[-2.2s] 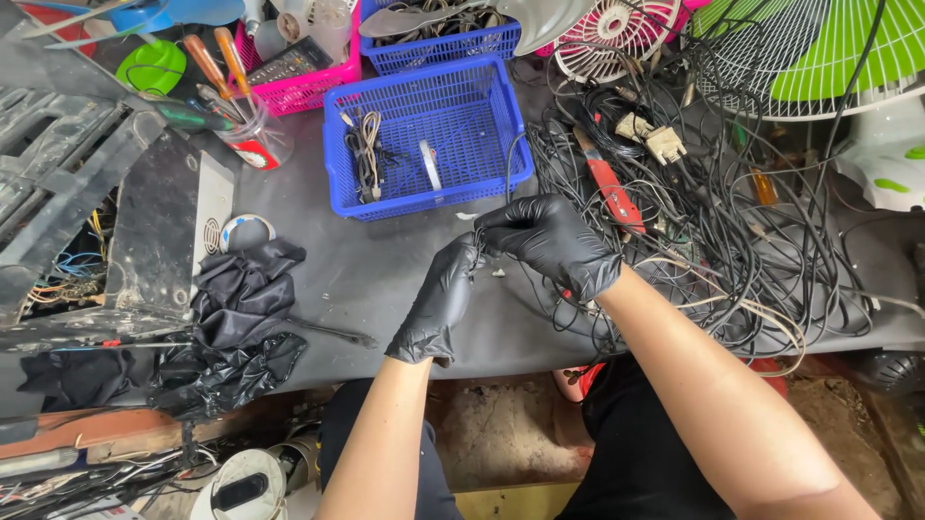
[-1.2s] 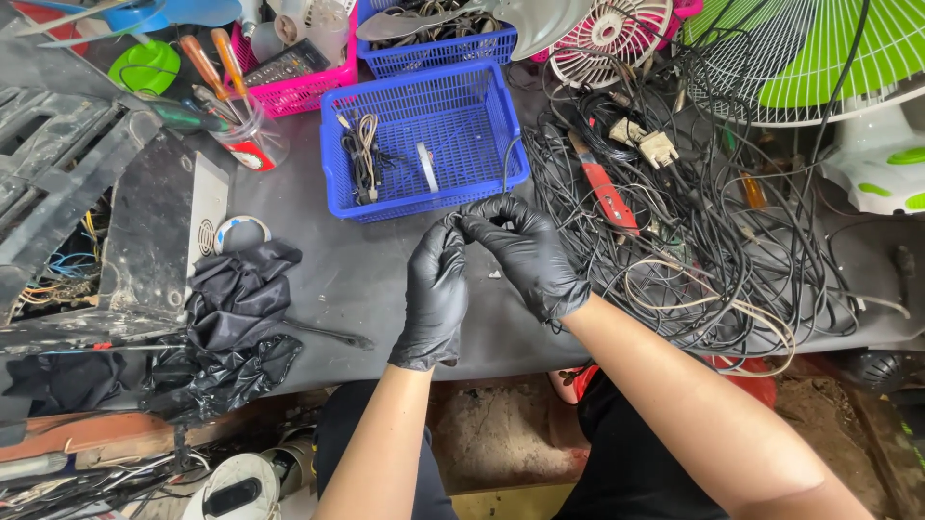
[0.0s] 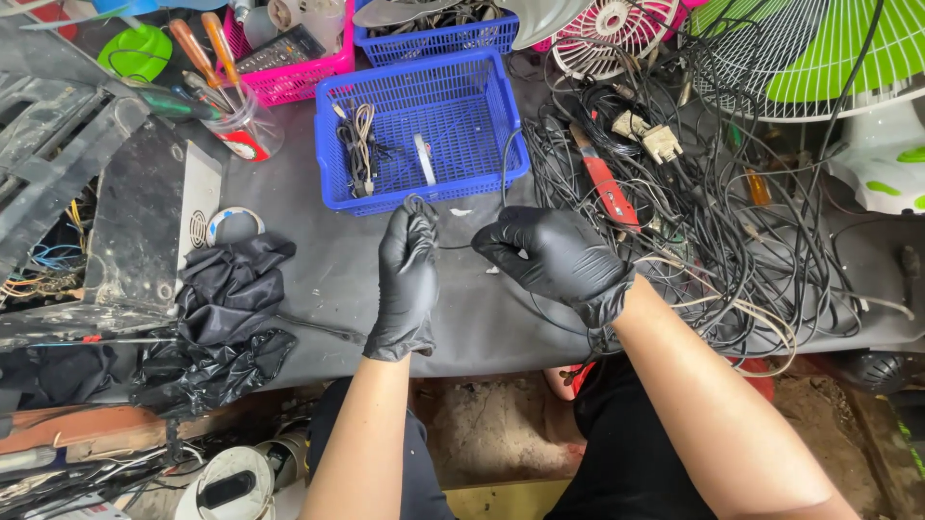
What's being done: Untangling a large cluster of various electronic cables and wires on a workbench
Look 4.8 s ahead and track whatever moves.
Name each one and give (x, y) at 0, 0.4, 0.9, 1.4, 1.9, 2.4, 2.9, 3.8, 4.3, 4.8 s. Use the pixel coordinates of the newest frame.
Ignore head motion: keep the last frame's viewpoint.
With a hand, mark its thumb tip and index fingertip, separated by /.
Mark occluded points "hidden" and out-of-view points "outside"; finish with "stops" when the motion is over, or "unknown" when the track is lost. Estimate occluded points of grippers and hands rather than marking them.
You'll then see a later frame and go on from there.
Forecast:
thin black cable: (445, 246) (464, 232) (471, 233) (473, 243) (478, 232) (464, 219) (439, 210) (466, 208) (474, 215) (507, 227)
tangled pile of cables: (687, 231) (687, 231) (687, 231) (687, 231) (687, 231) (687, 231) (687, 231) (655, 232) (690, 225) (690, 225)
left hand: (430, 223)/(430, 215) (448, 242)/(460, 236) (464, 245)/(480, 246) (476, 254)/(494, 252) (468, 236)/(502, 229) (475, 227)/(460, 209) (428, 222)/(448, 223) (455, 223)/(458, 222) (474, 218)/(476, 215) (372, 203)/(304, 184)
right hand: (482, 248)/(480, 249) (485, 225)/(497, 238) (484, 221)/(484, 222) (481, 226)/(470, 220) (474, 239)/(462, 216) (460, 219)/(468, 218) (459, 250)/(437, 216) (625, 111)/(621, 137) (528, 166)/(581, 107) (524, 192)/(527, 203)

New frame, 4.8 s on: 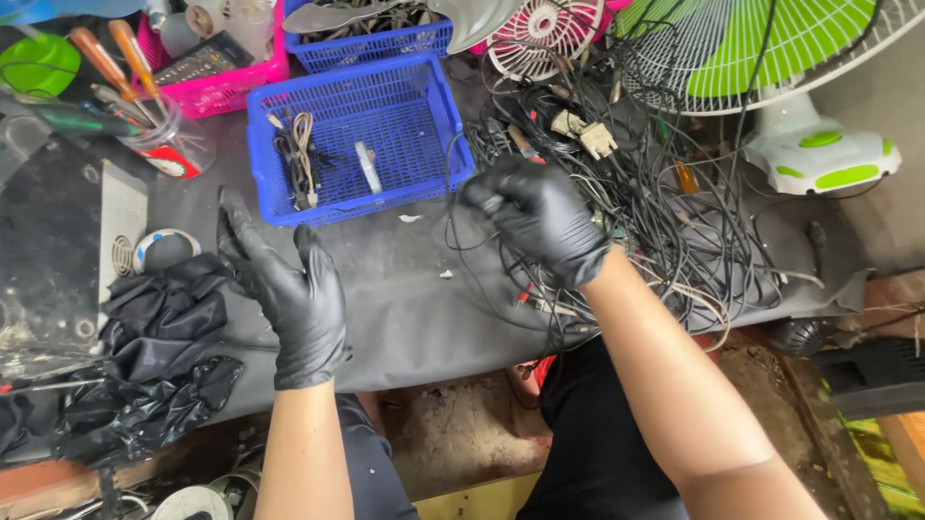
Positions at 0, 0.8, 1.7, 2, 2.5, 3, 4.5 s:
thin black cable: (451, 231) (372, 265) (358, 267) (424, 237) (445, 253) (433, 236) (453, 246)
left hand: (309, 216)/(232, 201) (79, 274)/(89, 276) (231, 250)/(219, 244) (425, 249)/(421, 228) (426, 237)/(418, 259) (390, 230)/(383, 251) (435, 242)/(431, 220)
right hand: (464, 195)/(468, 206) (532, 177)/(535, 164) (472, 214)/(479, 229) (432, 260)/(439, 259) (511, 261)/(496, 225) (596, 173)/(597, 182) (478, 272)/(473, 261)

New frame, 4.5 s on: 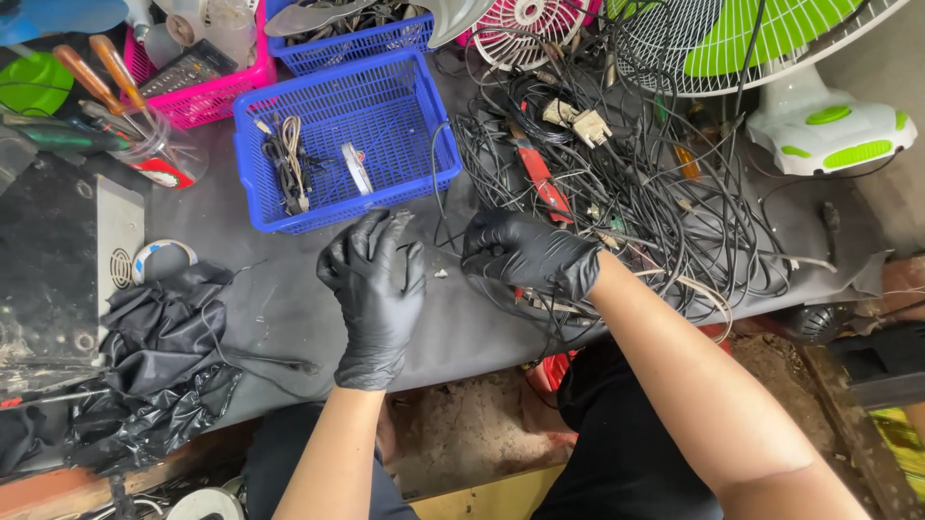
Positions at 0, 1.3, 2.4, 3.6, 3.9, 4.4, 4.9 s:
thin black cable: (441, 246) (438, 245) (418, 288) (417, 295) (416, 289) (425, 300) (429, 295)
tangled pile of cables: (614, 202) (628, 194) (628, 187) (633, 180) (636, 180) (625, 190) (617, 195)
left hand: (420, 243)/(413, 222) (507, 268)/(505, 263) (472, 272)/(471, 293) (464, 278)/(465, 293) (463, 274)/(465, 290) (480, 277)/(477, 298) (491, 273)/(487, 297)
right hand: (467, 271)/(462, 261) (513, 178)/(514, 184) (516, 239)/(522, 228) (545, 228)/(530, 191) (565, 194)/(554, 176) (593, 155)/(585, 144) (575, 188)/(558, 169)

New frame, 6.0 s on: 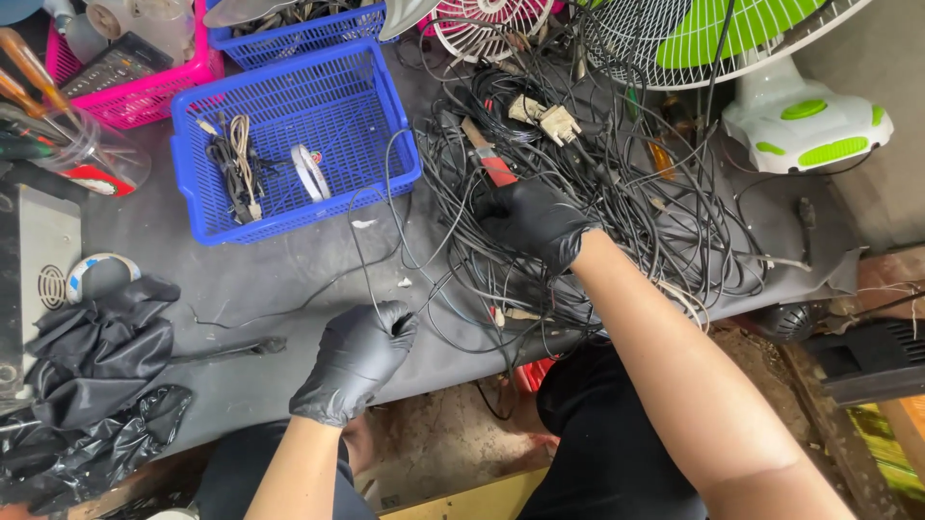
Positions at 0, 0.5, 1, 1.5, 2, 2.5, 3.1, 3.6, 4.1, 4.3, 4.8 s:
thin black cable: (380, 313) (396, 333) (363, 334) (358, 319) (354, 295) stops
tangled pile of cables: (600, 202) (590, 210) (584, 227) (590, 230) (591, 209) (594, 197) (602, 196) (594, 194) (585, 197) stops
left hand: (403, 328)/(404, 340) (422, 328)/(415, 336) (478, 359)/(488, 363) (478, 320)/(454, 292) (444, 314)/(444, 300) (489, 251)/(494, 228) (487, 242)/(488, 229) (494, 239)/(493, 234) (476, 239)/(471, 234) (476, 234)/(470, 227) (473, 232)/(467, 224)
right hand: (480, 226)/(475, 214) (469, 215)/(488, 201) (494, 215)/(505, 229) (480, 217)/(490, 218) (501, 156)/(509, 169) (494, 156)/(502, 171) (474, 171)/(481, 176) (472, 250)/(482, 194) (506, 202)/(494, 183) (513, 192)/(499, 168) (522, 184)/(512, 168)

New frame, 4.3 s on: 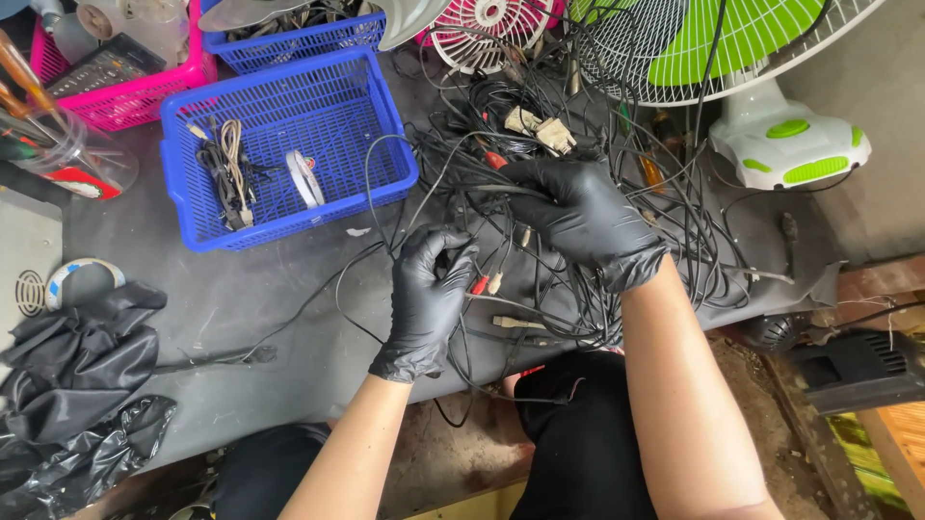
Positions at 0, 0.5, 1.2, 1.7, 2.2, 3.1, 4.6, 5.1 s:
thin black cable: (358, 311) (354, 310) (355, 314) (363, 316) (361, 316) (376, 285) (397, 219) (431, 213)
tangled pile of cables: (578, 214) (579, 216) (591, 217) (594, 221) (589, 217) (566, 225) (582, 223) (597, 226)
left hand: (476, 247)/(470, 241) (473, 245)/(468, 237) (482, 260)/(485, 251) (472, 269)/(480, 257) (501, 254)/(490, 241) (456, 265)/(451, 266) (346, 233)/(355, 228) (380, 246)/(388, 253)
right hand: (515, 207)/(501, 183) (523, 200)/(514, 183) (493, 212)/(490, 193) (486, 226)/(482, 217) (473, 227)/(468, 222) (644, 97)/(626, 118) (462, 219)/(451, 195) (497, 149)/(486, 143)

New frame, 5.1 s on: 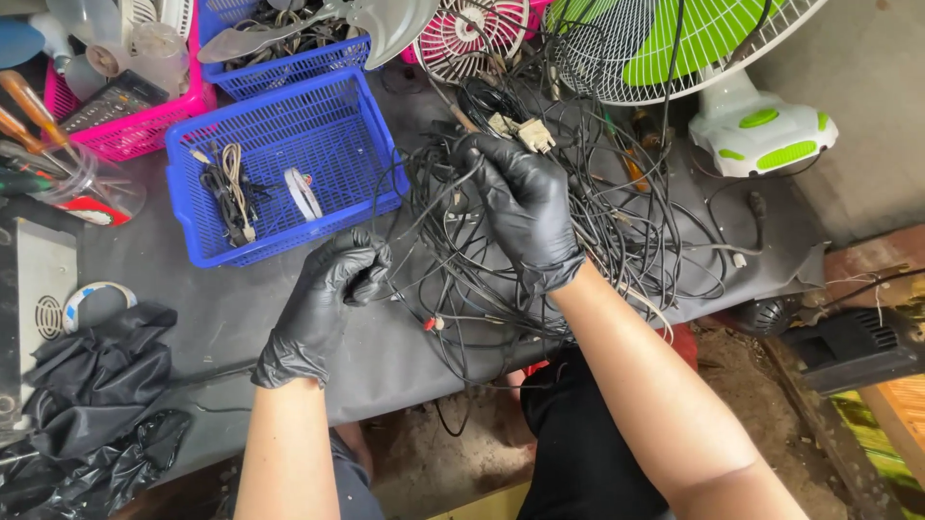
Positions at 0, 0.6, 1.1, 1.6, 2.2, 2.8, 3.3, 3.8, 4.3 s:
thin black cable: (419, 217) (372, 271) (395, 229) (404, 208) (354, 280) (356, 277) (322, 231) (335, 240) (330, 245)
tangled pile of cables: (571, 217) (461, 265) stops
left hand: (373, 250)/(381, 257) (369, 231)/(386, 236) (389, 245)/(398, 236) (333, 254)/(341, 247) (306, 271)/(293, 254) (357, 286)/(352, 266) (334, 262)/(326, 243) (358, 272)/(345, 257) (357, 275)/(348, 260)
right hand: (474, 153)/(463, 148) (376, 326)/(372, 315) (418, 222)/(410, 210) (583, 99)/(585, 93) (515, 140)/(516, 129) (356, 258)/(348, 249) (342, 231)/(343, 221) (337, 229)/(336, 235) (321, 239)/(315, 252)

